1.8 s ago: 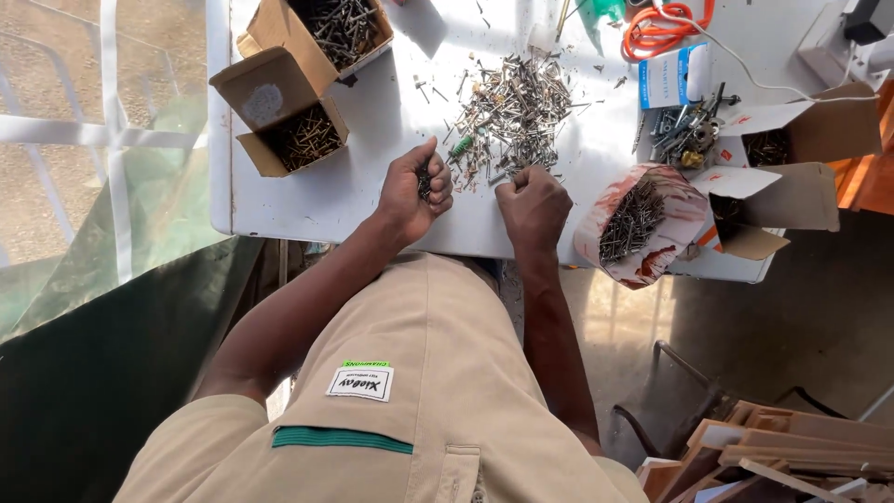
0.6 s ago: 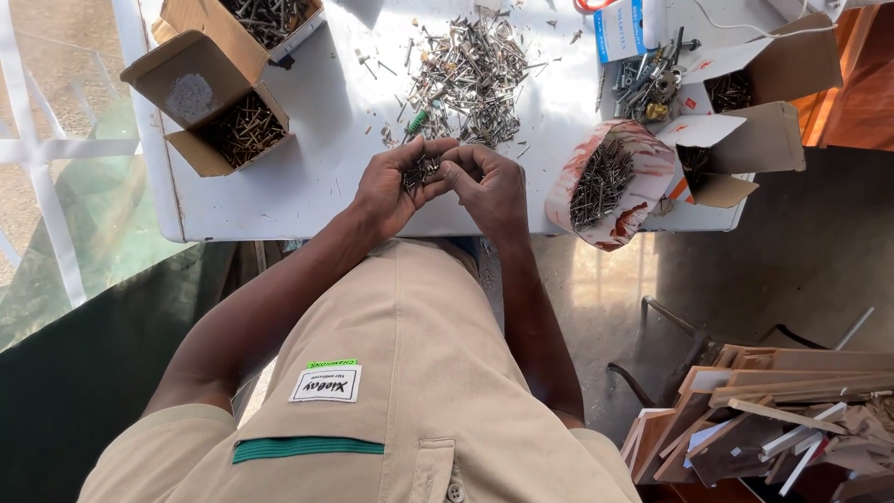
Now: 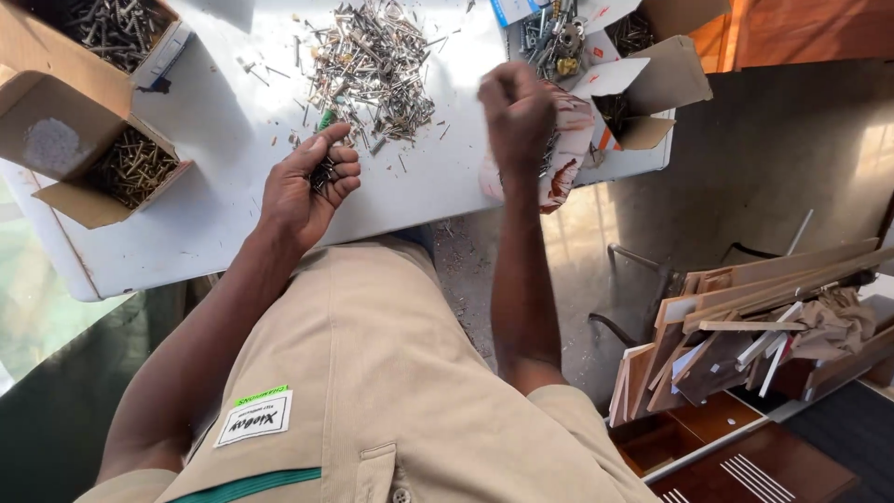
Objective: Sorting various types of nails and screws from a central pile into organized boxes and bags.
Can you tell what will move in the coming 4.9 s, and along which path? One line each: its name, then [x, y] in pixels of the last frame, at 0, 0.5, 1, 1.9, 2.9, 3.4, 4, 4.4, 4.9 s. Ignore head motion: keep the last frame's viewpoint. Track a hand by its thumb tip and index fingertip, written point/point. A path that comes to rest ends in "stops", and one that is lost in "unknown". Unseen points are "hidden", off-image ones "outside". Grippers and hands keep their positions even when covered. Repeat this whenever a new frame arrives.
handful of small dark nails: [323, 173] [305, 180] [301, 169] [301, 173] [285, 183] [289, 185] [289, 182] [282, 185] [276, 184]
left hand: [323, 141]/[346, 130] [309, 173]/[322, 119] [301, 143]/[313, 106] [287, 140]/[318, 125] [274, 149]/[304, 137] [278, 150]/[306, 139] [277, 147]/[308, 136] [267, 147]/[297, 135] [262, 149]/[292, 136]
right hand: [487, 79]/[485, 84] [564, 102]/[559, 104] [441, 134]/[451, 133] [468, 140]/[476, 139] [420, 155]/[423, 154] [428, 151]/[426, 159] [401, 161]/[404, 170] [350, 161]/[366, 163] [347, 165]/[344, 167]

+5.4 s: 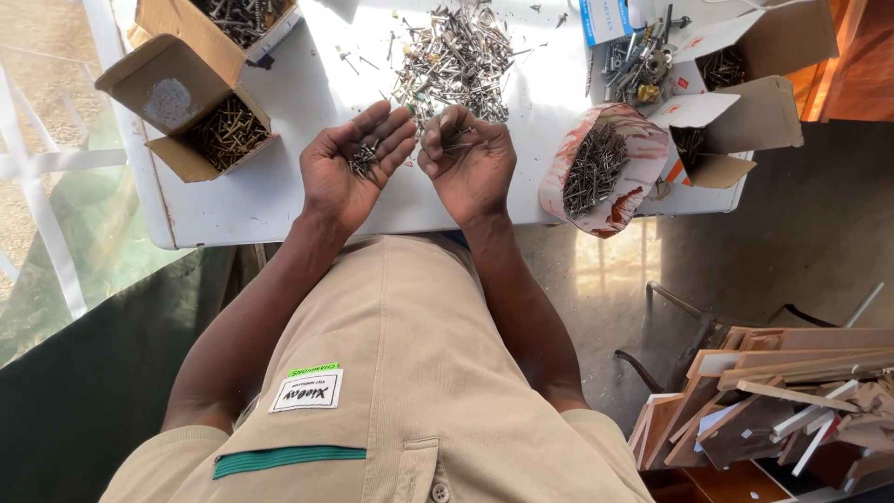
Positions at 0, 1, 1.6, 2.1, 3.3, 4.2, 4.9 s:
handful of small dark nails: [363, 156] [372, 156] [308, 148] hidden hidden hidden hidden
left hand: [347, 129]/[384, 105] [357, 115]/[399, 105] [252, 101]/[320, 62] outside/[257, 44] outside outside [425, 83]/[420, 83]
right hand: [478, 119]/[447, 121] [676, 178]/[626, 145] [652, 160]/[599, 127] [627, 160]/[575, 138] [514, 169]/[478, 167] [483, 143]/[480, 153] [443, 96]/[456, 89]

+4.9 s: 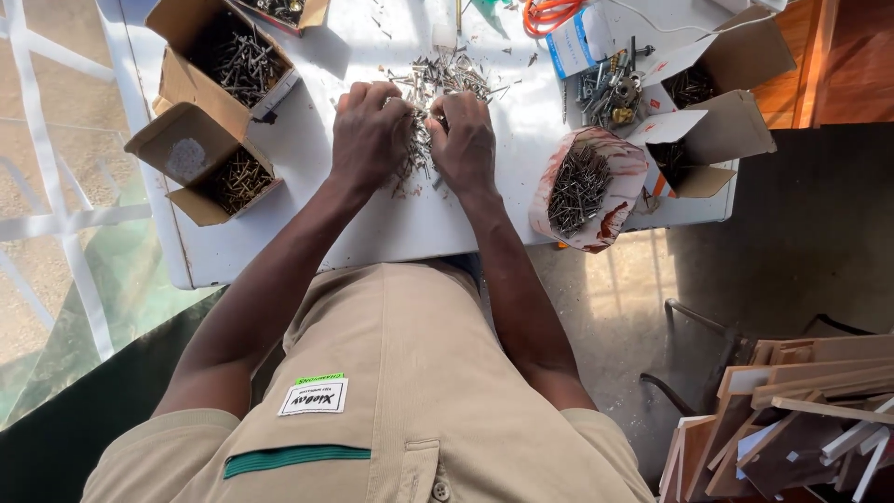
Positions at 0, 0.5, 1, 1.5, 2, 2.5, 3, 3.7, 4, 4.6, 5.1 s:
left hand: [410, 114]/[405, 114] [379, 95]/[382, 100] [374, 108]/[367, 110] [440, 156]/[442, 152] [397, 148]/[398, 145] [404, 147]/[405, 149] [400, 151]/[402, 152] [380, 152]/[380, 153] [380, 156]/[381, 155] [387, 153]/[387, 153] [391, 157]/[392, 157]
right hand: [428, 124]/[438, 116] [459, 132]/[466, 121] [447, 134]/[450, 117] [451, 143]/[447, 133] [648, 103]/[650, 99] [526, 62]/[535, 39] [491, 89]/[486, 85] [509, 11]/outside [517, 20]/[525, 20] [491, 78]/[493, 98] [464, 117]/[463, 123]

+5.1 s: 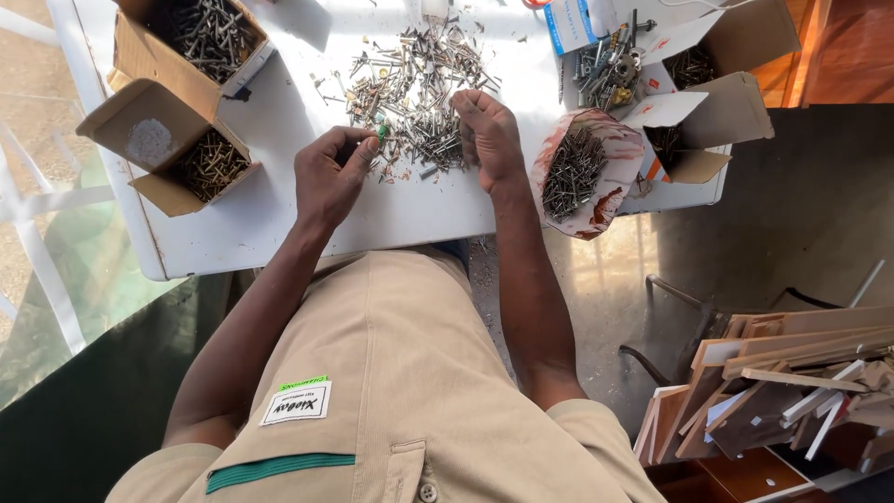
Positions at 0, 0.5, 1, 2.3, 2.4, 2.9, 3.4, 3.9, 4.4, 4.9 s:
left hand: [375, 141]/[377, 141] [404, 132]/[411, 135] [377, 122]/[418, 133] [324, 141]/[341, 122] [319, 144]/[335, 126] [326, 142]/[343, 126] [345, 143]/[361, 127] [346, 141]/[361, 127] [346, 121]/[397, 119] [357, 112]/[407, 109]
right hand: [454, 98]/[453, 104] [447, 110]/[445, 132] [453, 124]/[434, 128] [393, 83]/[404, 76] [396, 84]/[407, 80] [425, 104]/[428, 103] [445, 108]/[442, 110] [428, 114]/[429, 113] [479, 102]/[435, 86] [476, 122]/[438, 101]

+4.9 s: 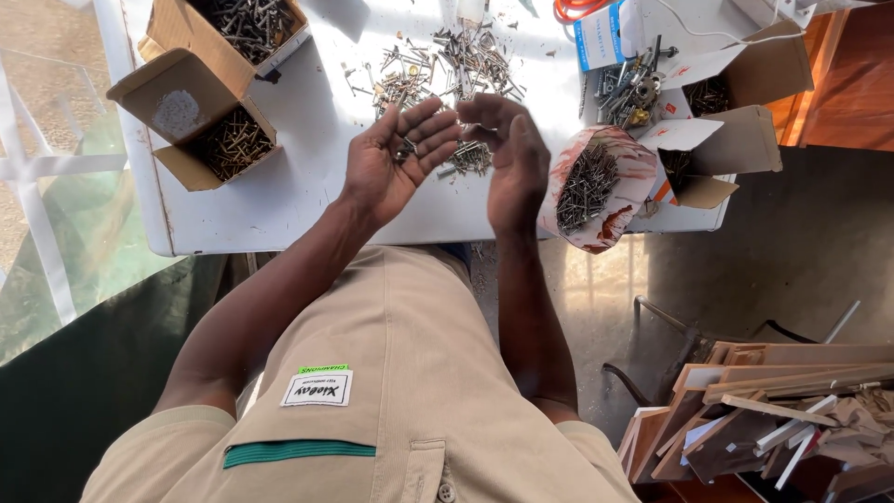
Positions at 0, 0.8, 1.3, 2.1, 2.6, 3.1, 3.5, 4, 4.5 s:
handful of black screws: [404, 148] [373, 145] [365, 150] [404, 160] [410, 161] [410, 165] [404, 163] [379, 153] [356, 149]
left hand: [392, 103]/[442, 105] [383, 120]/[401, 93] [378, 124]/[395, 100] [405, 127]/[435, 113] [408, 126]/[441, 114] [406, 125]/[442, 123] [399, 120]/[440, 123] [364, 107]/[408, 115] [351, 106]/[384, 112]
right hand: [518, 122]/[480, 99] [453, 153]/[463, 149] [478, 141]/[477, 126] [460, 136]/[443, 135] [459, 144]/[437, 144] [437, 138]/[440, 141] [481, 133]/[470, 135] [519, 129]/[505, 141] [461, 144]/[462, 129]

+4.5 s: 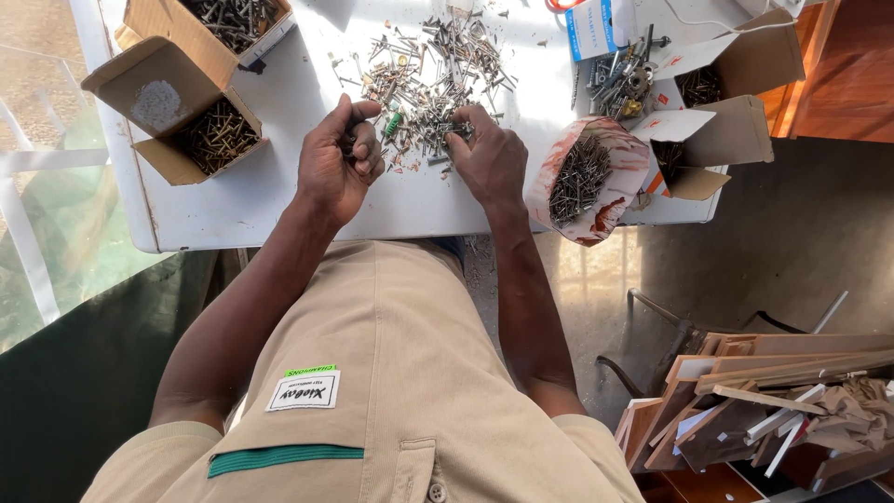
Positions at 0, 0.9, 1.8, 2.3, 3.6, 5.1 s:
left hand: [342, 98]/[377, 105] [345, 101]/[378, 108] [357, 109]/[379, 132] [353, 108]/[377, 128] [345, 109]/[370, 129] [308, 93]/[360, 99]
right hand: [454, 138]/[455, 123] [471, 128]/[459, 128] [440, 131]/[453, 145] [445, 127]/[442, 128] [425, 147]/[424, 143] [463, 137]/[466, 150]

